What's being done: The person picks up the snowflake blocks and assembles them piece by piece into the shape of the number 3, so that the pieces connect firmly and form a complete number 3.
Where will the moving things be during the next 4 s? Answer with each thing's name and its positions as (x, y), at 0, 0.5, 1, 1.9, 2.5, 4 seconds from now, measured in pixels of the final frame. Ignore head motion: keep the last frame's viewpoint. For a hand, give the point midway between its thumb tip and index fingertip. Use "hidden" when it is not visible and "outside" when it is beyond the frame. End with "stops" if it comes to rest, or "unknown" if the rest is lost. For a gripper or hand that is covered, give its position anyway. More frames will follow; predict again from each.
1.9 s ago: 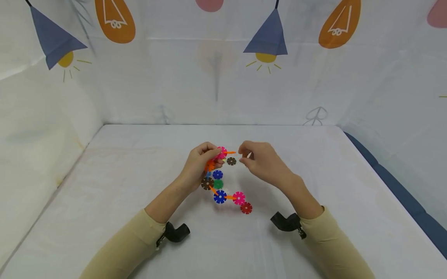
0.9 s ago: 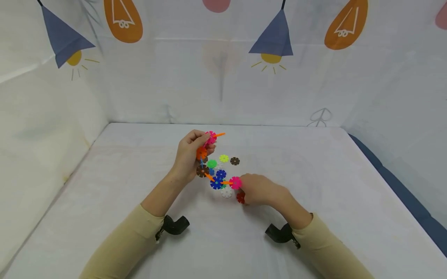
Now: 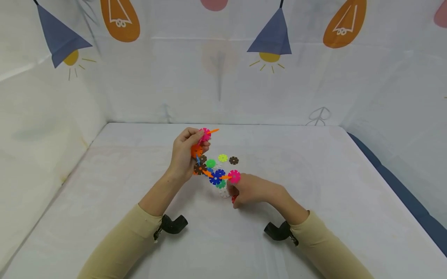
chain of interlocked multicolored snowflake blocks: (197, 151) (198, 152) (199, 153) (206, 159) (211, 163) (212, 166)
red snowflake block: (234, 199) (236, 199) (239, 200) (242, 153) (245, 149) (240, 148)
left hand: (202, 133) (204, 133) (204, 134) (215, 143) (222, 148) (221, 150)
right hand: (233, 206) (234, 204) (238, 200) (243, 152) (246, 148) (241, 148)

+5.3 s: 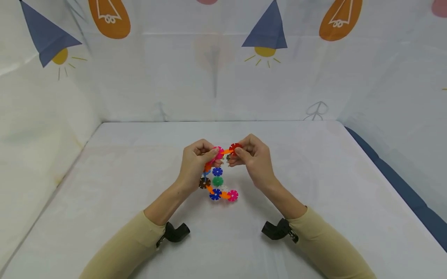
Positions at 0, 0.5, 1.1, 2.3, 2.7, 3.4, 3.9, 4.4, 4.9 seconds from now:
chain of interlocked multicolored snowflake blocks: (207, 167) (209, 163) (204, 160) (210, 163) (213, 165) (212, 166) (215, 170) (216, 173) (219, 145)
red snowflake block: (235, 149) (239, 144) (233, 143) (243, 151) (246, 155) (247, 157) (249, 166) (250, 173) (247, 161)
brown snowflake block: (228, 157) (228, 157) (228, 157) (235, 164) (238, 166) (246, 145) (242, 155) (237, 162) (243, 143)
left hand: (218, 150) (219, 148) (213, 145) (218, 151) (222, 154) (223, 154) (226, 160) (229, 165) (213, 138)
right hand: (236, 147) (240, 143) (234, 151) (232, 168) (235, 174) (245, 145) (240, 153) (236, 162) (241, 145)

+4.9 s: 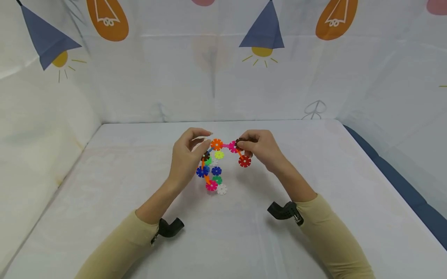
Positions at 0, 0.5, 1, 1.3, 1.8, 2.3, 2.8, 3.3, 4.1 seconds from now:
chain of interlocked multicolored snowflake blocks: (217, 145) (217, 130) (208, 136) (205, 136) (209, 136) (211, 137) (210, 135) (205, 131) (203, 132)
red snowflake block: (244, 160) (236, 157) (226, 163) (220, 165) (217, 170) (217, 171) (214, 170) (215, 166) (216, 166)
brown snowflake block: (240, 143) (238, 139) (229, 144) (228, 144) (231, 143) (231, 145) (228, 146) (226, 139) (226, 139)
left hand: (210, 138) (229, 155) (222, 149) (218, 149) (218, 152) (218, 153) (216, 152) (214, 147) (214, 148)
right hand: (238, 144) (238, 138) (229, 145) (226, 146) (231, 142) (231, 145) (226, 148) (227, 147) (221, 193)

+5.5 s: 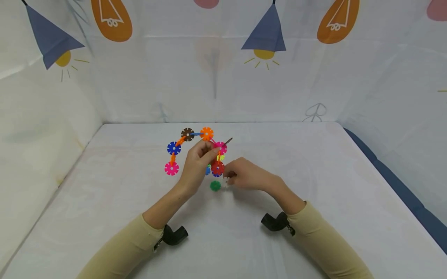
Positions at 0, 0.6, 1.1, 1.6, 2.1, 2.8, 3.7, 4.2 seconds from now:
chain of interlocked multicolored snowflake blocks: (207, 134) (209, 136) (212, 140) (210, 143) (209, 143) (207, 142) (201, 137) (200, 136)
red snowflake block: (217, 168) (218, 170) (218, 177) (216, 180) (216, 180) (214, 180) (208, 174) (207, 175)
brown snowflake block: (228, 141) (229, 143) (232, 149) (230, 153) (231, 153) (229, 153) (224, 147) (224, 147)
white snowflake block: (227, 181) (236, 157) (246, 144) (242, 145) (239, 146) (235, 147) (232, 143) (231, 143)
left hand: (217, 151) (218, 152) (218, 157) (217, 160) (218, 161) (216, 162) (210, 157) (209, 156)
right hand: (227, 184) (233, 155) (244, 141) (243, 142) (239, 144) (235, 146) (240, 139) (221, 174)

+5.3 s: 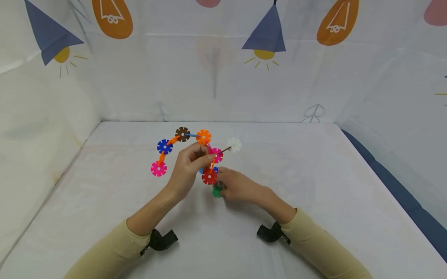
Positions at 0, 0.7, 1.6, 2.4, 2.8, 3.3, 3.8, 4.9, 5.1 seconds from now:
chain of interlocked multicolored snowflake blocks: (203, 137) (203, 137) (199, 136) (201, 137) (201, 138) (202, 138) (207, 143) (197, 180) (193, 186)
red snowflake block: (210, 177) (209, 176) (209, 172) (212, 173) (211, 173) (211, 175) (225, 175) (222, 200) (222, 202)
brown snowflake block: (227, 149) (227, 148) (222, 144) (224, 145) (223, 145) (225, 147) (230, 146) (213, 172) (211, 175)
white snowflake block: (235, 145) (234, 144) (229, 139) (230, 139) (229, 140) (230, 141) (234, 139) (216, 162) (215, 166)
green snowflake block: (217, 191) (220, 190) (238, 148) (242, 142) (241, 143) (240, 144) (245, 140) (224, 160) (222, 163)
left hand: (211, 158) (211, 158) (209, 155) (211, 155) (211, 156) (212, 158) (221, 163) (214, 167) (212, 170)
right hand: (216, 193) (220, 191) (240, 149) (244, 143) (244, 144) (242, 146) (248, 140) (227, 160) (223, 163)

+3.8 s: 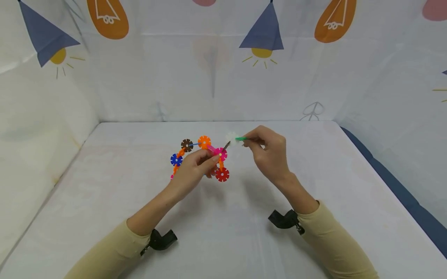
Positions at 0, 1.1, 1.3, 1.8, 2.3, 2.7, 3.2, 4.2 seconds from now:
chain of interlocked multicolored snowflake blocks: (204, 143) (195, 180) (190, 186) stops
red snowflake block: (222, 174) (219, 199) (219, 202) (218, 197) (218, 198) (220, 199) stops
brown snowflake block: (227, 145) (210, 172) stops
white snowflake block: (231, 139) (213, 162) stops
green snowflake block: (241, 139) (221, 159) (219, 162) (216, 159) stops
dark blue snowflake block: (215, 171) (215, 171) (215, 171) (215, 171) (210, 174) (214, 179) (216, 183) (221, 175)
left hand: (219, 163) (212, 166) (209, 170) (206, 166) stops
right hand: (245, 139) (224, 159) (221, 163) (217, 169) (215, 182) (216, 185) (213, 190) (221, 175)

